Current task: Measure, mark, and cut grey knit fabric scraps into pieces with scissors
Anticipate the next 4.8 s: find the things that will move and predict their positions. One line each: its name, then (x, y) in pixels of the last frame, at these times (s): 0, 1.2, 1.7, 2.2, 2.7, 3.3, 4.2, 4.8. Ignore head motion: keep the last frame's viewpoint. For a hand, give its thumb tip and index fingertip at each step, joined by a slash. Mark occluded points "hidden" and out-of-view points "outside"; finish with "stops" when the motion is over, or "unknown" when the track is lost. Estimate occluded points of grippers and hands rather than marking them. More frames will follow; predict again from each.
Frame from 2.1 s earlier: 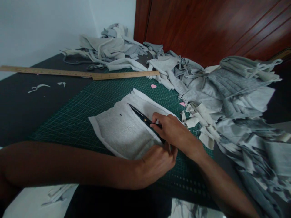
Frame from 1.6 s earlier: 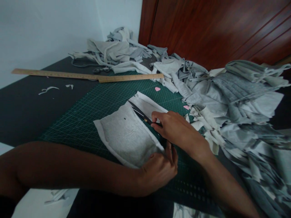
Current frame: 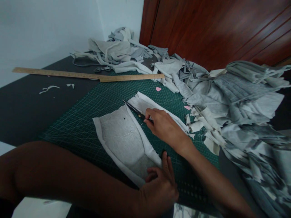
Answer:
black tailor's scissors: (140, 115) (141, 119) (154, 123) (173, 155) (169, 152) (165, 139) (160, 139) (163, 139)
left hand: (174, 181)/(166, 167) (175, 180)/(166, 166) (175, 180)/(168, 165) (177, 182)/(169, 166) (178, 186)/(166, 171) stops
right hand: (146, 121)/(145, 120) (152, 129)/(156, 132) (172, 132)/(160, 139) (191, 192)/(183, 177) (192, 173)/(185, 165) (184, 151)/(177, 140) (178, 151)/(171, 141) (180, 151)/(172, 140)

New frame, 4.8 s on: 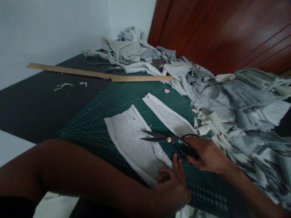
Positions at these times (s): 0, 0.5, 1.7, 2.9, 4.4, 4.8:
black tailor's scissors: (171, 140) (174, 140) (172, 140) (183, 131) (235, 128) (236, 144)
wide grey knit fabric piece: (135, 142) (138, 141) (137, 141) (136, 142) (132, 139) (129, 138)
right hand: (189, 153)/(181, 142) (191, 153)/(184, 142) (190, 151)/(183, 145) (195, 149)/(189, 141) (234, 145)/(243, 142) (240, 160)/(247, 158)

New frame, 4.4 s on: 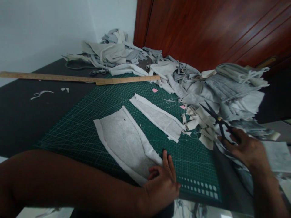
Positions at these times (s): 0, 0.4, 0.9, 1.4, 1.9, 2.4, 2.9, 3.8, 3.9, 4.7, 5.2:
black tailor's scissors: (220, 121) (222, 136) (249, 107) (193, 93) (183, 94) (181, 92) (181, 91) (182, 90) (181, 91) (187, 89) (184, 89)
wide grey knit fabric piece: (126, 142) (123, 141) (123, 136) (130, 140) stops
cream fabric strip: (203, 116) (203, 116) (290, 55) (204, 57) (180, 59) (175, 59) (175, 58) (175, 59) (176, 63) (173, 81) (170, 79)
left hand: (181, 179)/(168, 160) (179, 179)/(169, 159) (173, 174)/(167, 166) (172, 102)/(167, 113) (176, 70)/(176, 77) unknown
right hand: (221, 137)/(228, 133) (226, 150)/(233, 148) (229, 123)/(226, 127) (187, 98)/(184, 107) (178, 101)/(180, 109) (176, 102)/(179, 110) (176, 101)/(178, 109) (173, 103)/(179, 101) (173, 102)/(179, 101) (177, 100)/(181, 102) (176, 101)/(179, 105)

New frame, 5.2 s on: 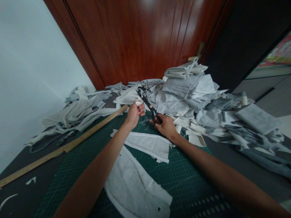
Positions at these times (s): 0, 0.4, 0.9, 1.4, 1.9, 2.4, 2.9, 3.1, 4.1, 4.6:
black tailor's scissors: (151, 107) (152, 107) (145, 109) (150, 110) (153, 107) (147, 115) (148, 115) (148, 112) stops
cream fabric strip: (138, 103) (138, 103) (141, 109) (146, 114) (131, 100) (129, 100) (135, 101) (138, 102) (141, 104) (141, 106)
left hand: (141, 100)/(139, 107) (139, 100)/(138, 107) (143, 105)/(144, 110) (146, 109)/(146, 109) (130, 103)/(130, 108) (127, 103)/(129, 107) (135, 103)/(134, 107) (139, 105)/(138, 109) (144, 110)/(143, 113) (144, 109)/(142, 113)
right hand: (151, 121)/(156, 122) (151, 119)/(156, 122) (143, 128)/(150, 126) (145, 123)/(148, 121) (158, 116)/(156, 122) (154, 119)/(155, 129) (154, 117)/(154, 129) (154, 116)/(154, 127) (153, 120)/(153, 128) (152, 123)/(157, 130)

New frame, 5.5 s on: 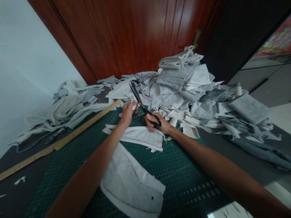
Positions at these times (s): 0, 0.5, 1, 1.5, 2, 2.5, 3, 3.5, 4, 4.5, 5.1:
black tailor's scissors: (141, 106) (140, 107) (137, 110) (141, 106) (142, 106) (141, 106) (141, 107) (141, 107) (141, 107) (141, 106) (145, 102)
cream fabric strip: (134, 105) (134, 103) (134, 101) (125, 103) (121, 102) (117, 96) (116, 96) (116, 96) (119, 96) (121, 95) (123, 94)
left hand: (135, 102)/(136, 106) (133, 101)/(133, 105) (138, 104)/(137, 103) (138, 102)/(135, 105) (132, 99)/(132, 103) (125, 99)/(124, 100) (122, 101)/(121, 100) (120, 100)/(122, 101) (122, 99)/(124, 100) unknown
right hand: (146, 115)/(150, 124) (144, 121)/(148, 117) (146, 122)/(147, 116) (149, 120)/(150, 114) (149, 119)/(151, 113) (150, 120)/(151, 114) (151, 120)/(151, 115) (151, 120)/(150, 115) (148, 119)/(150, 115) (147, 118)/(151, 116) (148, 115)/(151, 114)

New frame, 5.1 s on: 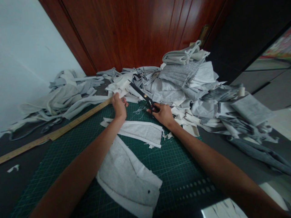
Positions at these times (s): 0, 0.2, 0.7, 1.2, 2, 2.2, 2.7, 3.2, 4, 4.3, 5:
cream fabric strip: (123, 87) (128, 82) (126, 84) (122, 88) (118, 93) (118, 93) (125, 89) (126, 88) stops
left hand: (117, 89)/(121, 94) (118, 89)/(122, 91) (133, 89)/(137, 103) (128, 90)/(135, 94) (126, 90)/(132, 89) (127, 92)/(128, 89) (121, 87)/(130, 94) (121, 88)/(129, 95) (119, 89)/(126, 95) (118, 90)/(125, 95) (123, 89)/(130, 95)
right hand: (148, 110)/(151, 110) (149, 107)/(152, 108) (146, 111)/(149, 111) (145, 113)/(149, 113) (144, 117)/(148, 115) (144, 116)/(147, 115) (144, 112)/(149, 112) (145, 109)/(149, 110) (146, 107)/(149, 109) stops

